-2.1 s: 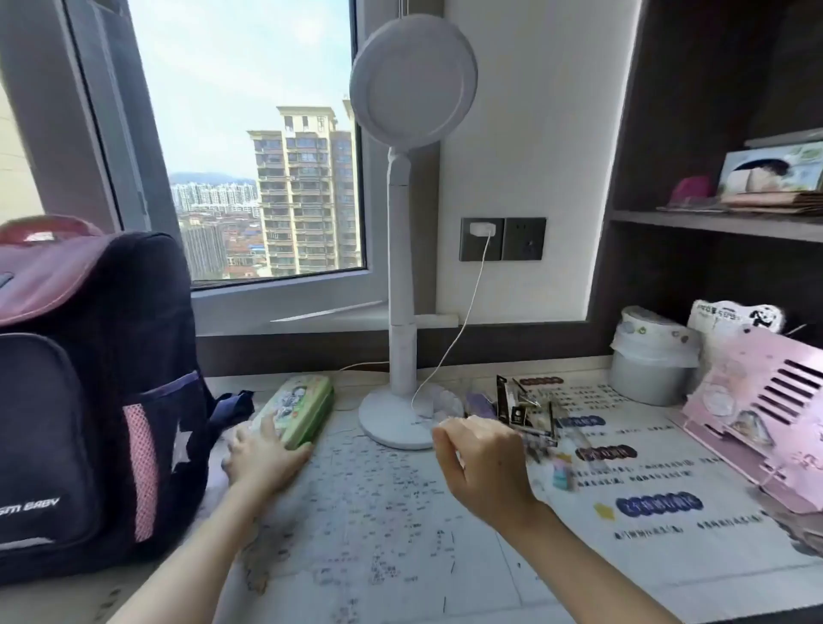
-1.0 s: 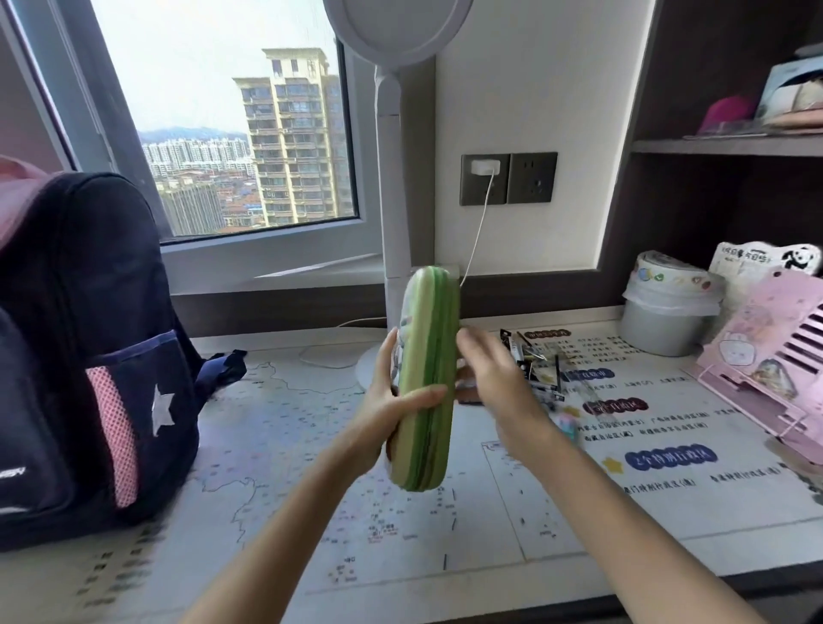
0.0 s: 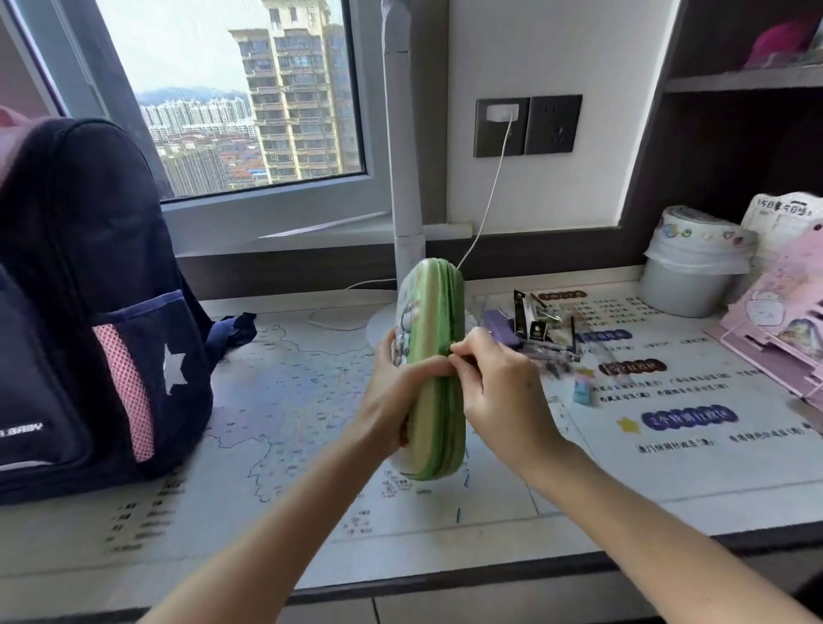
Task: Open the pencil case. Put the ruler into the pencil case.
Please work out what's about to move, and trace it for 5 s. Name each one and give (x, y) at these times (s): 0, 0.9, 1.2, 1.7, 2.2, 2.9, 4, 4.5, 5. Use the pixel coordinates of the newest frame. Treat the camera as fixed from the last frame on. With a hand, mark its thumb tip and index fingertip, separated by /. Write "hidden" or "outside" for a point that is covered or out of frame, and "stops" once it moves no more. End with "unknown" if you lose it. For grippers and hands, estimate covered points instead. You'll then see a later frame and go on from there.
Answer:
green zippered pencil case: (431, 369) (404, 386) (405, 377) (449, 460) (443, 431) (446, 426) (441, 430) stops
clear protractor: hidden hidden hidden hidden (554, 368) (546, 385) (456, 457) stops
clear set square: hidden hidden hidden (459, 323) (459, 323) (459, 323) (459, 323) (454, 320) (404, 438)
left hand: (462, 373)/(418, 319) (387, 322)/(413, 359) (448, 386)/(419, 302) (471, 472)/(493, 397) (389, 376)/(402, 351) (422, 485)/(444, 451) (406, 384)/(407, 378) (388, 322)/(398, 319) (372, 345)/(379, 334)
right hand: (453, 352)/(454, 355) (480, 460)/(454, 461) (514, 409)/(518, 373) (511, 473)/(491, 403) (556, 374)/(534, 357) (550, 393)/(553, 398) (485, 414)/(470, 411) (450, 327)/(451, 325) (411, 430)/(415, 436)

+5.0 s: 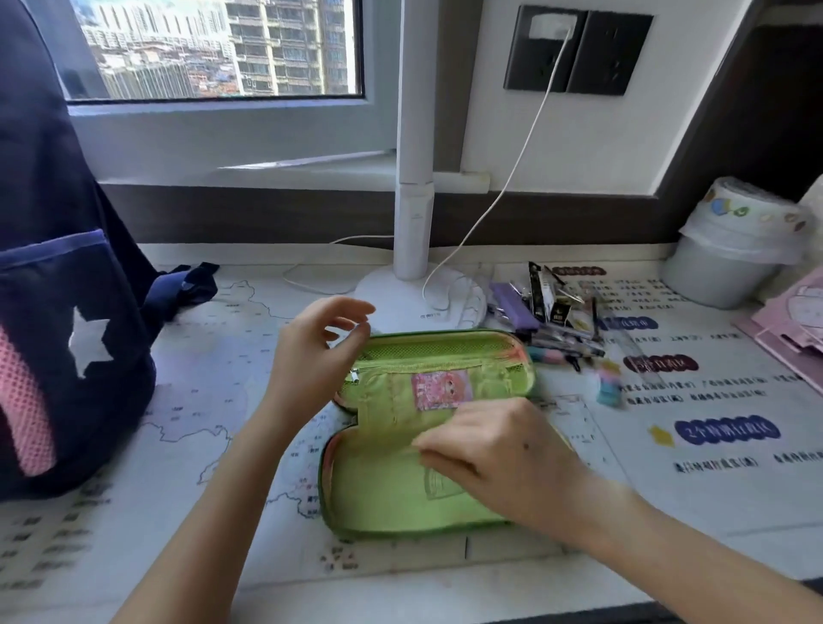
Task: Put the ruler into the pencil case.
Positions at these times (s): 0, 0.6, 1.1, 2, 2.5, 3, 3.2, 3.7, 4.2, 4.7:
clear set square: (405, 453) (370, 490) (378, 483) stops
clear wavy-edged ruler: (481, 291) (481, 291) (469, 300) (417, 451) (457, 493) (475, 498) (474, 491) (458, 489) stops
clear straight ruler: (633, 352) (633, 352) (633, 352) (633, 352) (633, 352) (634, 355) (636, 354) (651, 308) (455, 453) (439, 468)
left hand: (366, 325)/(377, 311) (372, 342)/(383, 330) (356, 338)/(368, 329) (392, 364)/(403, 358) (419, 491)/(410, 485) (438, 534)/(438, 492) (434, 516)/(440, 492) (376, 418)/(389, 416) (427, 488)/(426, 455) (431, 405)/(434, 401)
right hand: (417, 448)/(420, 452) (412, 479)/(376, 488) (490, 298)/(462, 303) (466, 420)/(447, 409) (441, 495)/(422, 481) (613, 359)/(623, 334) (652, 362)/(638, 351) (742, 360)/(715, 338) (503, 435)/(487, 436) (615, 341)/(626, 316)

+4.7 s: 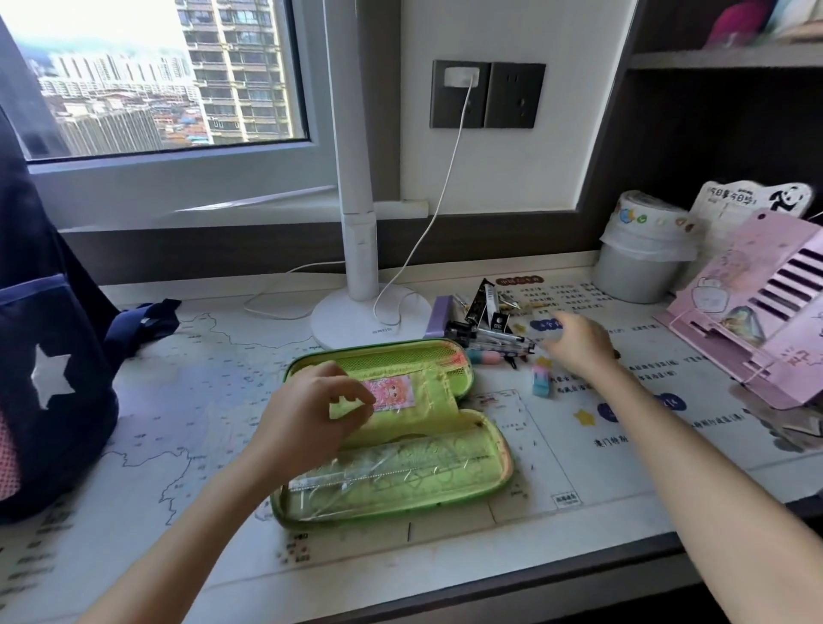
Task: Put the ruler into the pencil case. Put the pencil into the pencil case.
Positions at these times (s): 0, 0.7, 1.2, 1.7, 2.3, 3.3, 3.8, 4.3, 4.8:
clear set square: (545, 332) (459, 361) (386, 482) hidden hidden hidden hidden hidden hidden
thin black pen refill: (530, 331) (530, 331) (530, 331) (587, 328) (330, 359) (342, 369) (342, 380) (365, 366) (401, 335)
left hand: (373, 406)/(376, 403) (347, 385)/(341, 358) (354, 391)/(364, 381) (357, 427)/(363, 430) (303, 364)/(310, 365) (295, 367)/(292, 362) (296, 363)/(298, 361) (294, 364)/(299, 360) (356, 374)/(349, 368)
right hand: (545, 339)/(554, 316) (484, 378)/(478, 374) (530, 381)/(506, 371) (591, 343)/(610, 355) (355, 362)/(354, 350) (395, 373)/(397, 384) (407, 373)/(403, 386) (421, 367)/(419, 376) (442, 335)/(436, 340)

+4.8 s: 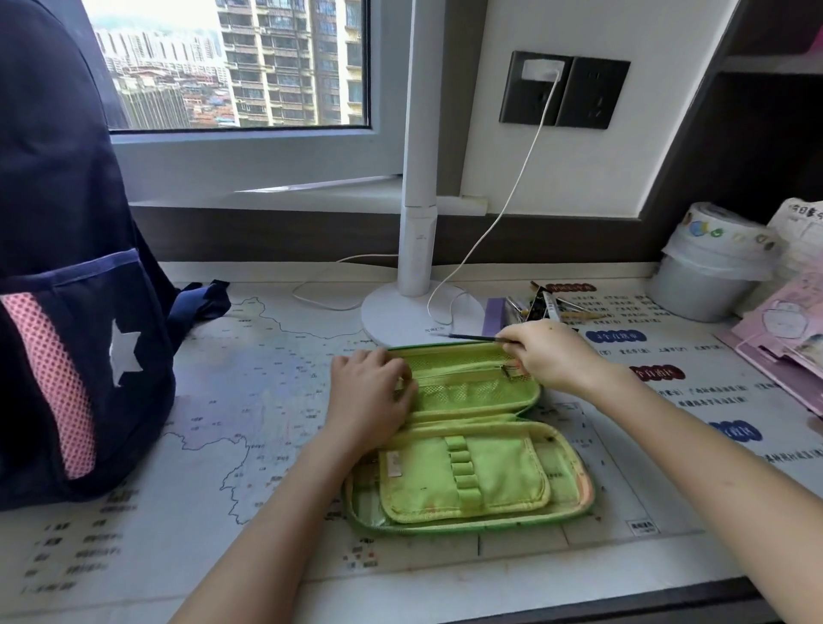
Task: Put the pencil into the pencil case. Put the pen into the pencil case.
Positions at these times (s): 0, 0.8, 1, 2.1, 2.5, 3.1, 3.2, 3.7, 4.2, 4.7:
green zippered pencil case: (463, 437) (460, 439) (460, 435) (459, 437) (459, 437) (456, 445) (458, 453) (467, 455) (458, 449) (458, 454)
thin black pen refill: (482, 338) (476, 358) (476, 358) hidden hidden hidden hidden hidden hidden hidden
black refill packet: (536, 306) (536, 306) (537, 314) (445, 363) (455, 417) stops
clear pen with black grip: hidden hidden hidden hidden hidden (545, 337) (554, 332) (481, 408) (377, 461) (458, 453)
left hand: (416, 374)/(407, 367) (420, 375)/(416, 370) (423, 379)/(418, 376) (417, 388)/(415, 386) (415, 378)/(409, 381) (416, 388)/(413, 384) (416, 390)/(417, 387) (453, 385)/(451, 375) (366, 464)/(373, 461) (458, 457)/(457, 445)
right hand: (506, 340)/(497, 344) (545, 333)/(513, 324) (541, 294)/(556, 301) (464, 343)/(443, 343) (533, 304)/(522, 295) (563, 340)/(565, 350) (590, 339)/(586, 346) (503, 410)/(494, 408) (499, 401)/(493, 397) (507, 399)/(500, 397)

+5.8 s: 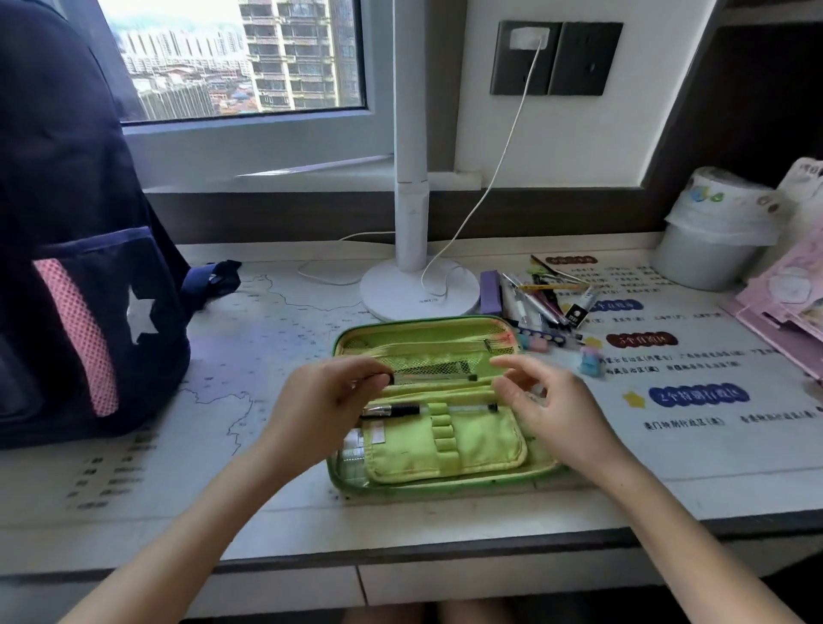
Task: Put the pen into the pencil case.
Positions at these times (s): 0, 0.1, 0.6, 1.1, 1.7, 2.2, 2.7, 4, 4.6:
clear pen with black grip: (418, 378) (370, 399) (415, 420) stops
blue pencil with white spots: (544, 336) (544, 336) (544, 336) (545, 331) (521, 326) (352, 432) (417, 433) (425, 435) (425, 435)
clear pen with black grip: hidden hidden hidden hidden hidden hidden (553, 325) (454, 385) (386, 447)
left hand: (384, 380)/(393, 379) (341, 404)/(351, 403) (395, 431)/(395, 426) (411, 346)/(408, 350) (422, 347)/(428, 332) (313, 434)/(321, 430) (400, 441)/(385, 441) (419, 379)/(421, 380) (362, 453)/(367, 454)
right hand: (491, 382)/(484, 366) (494, 388)/(491, 375) (494, 398)/(490, 395) (554, 336)/(560, 315) (574, 336)/(573, 328) (479, 403)/(475, 389) (480, 406)/(477, 395) (487, 387)/(495, 385) (505, 398)/(501, 391)

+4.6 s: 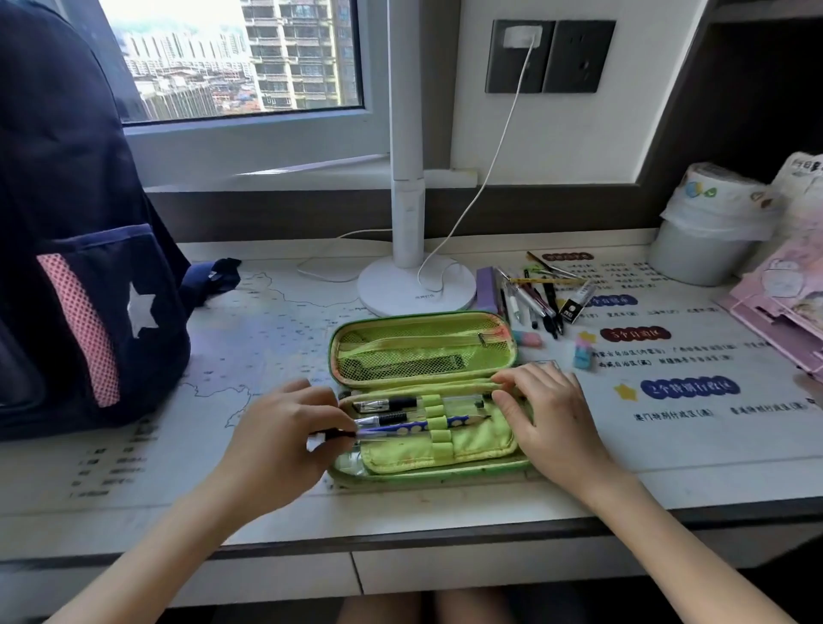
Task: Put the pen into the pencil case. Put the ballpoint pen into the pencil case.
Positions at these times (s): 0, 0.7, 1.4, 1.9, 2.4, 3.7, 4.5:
clear pen with black grip: (379, 437) (419, 437) (419, 437) (419, 437) (419, 437) hidden hidden
thin black pen refill: hidden hidden (510, 304) (404, 326) (424, 331) hidden hidden
bunch of thin pen refills: (553, 268) (553, 268) (553, 268) (553, 268) (553, 268) (553, 264) (562, 245)
left hand: (355, 443)/(361, 444) (402, 403)/(397, 398) (381, 364)/(377, 370) (427, 336)/(433, 330) (386, 339)/(385, 345) (446, 264)/(446, 272) (415, 306)/(414, 311)
right hand: (496, 389)/(493, 384) (534, 313)/(531, 329) (527, 320)/(532, 324) (418, 378)/(417, 383) (462, 313)/(462, 320) (567, 280)/(578, 281) (574, 259)/(572, 264)

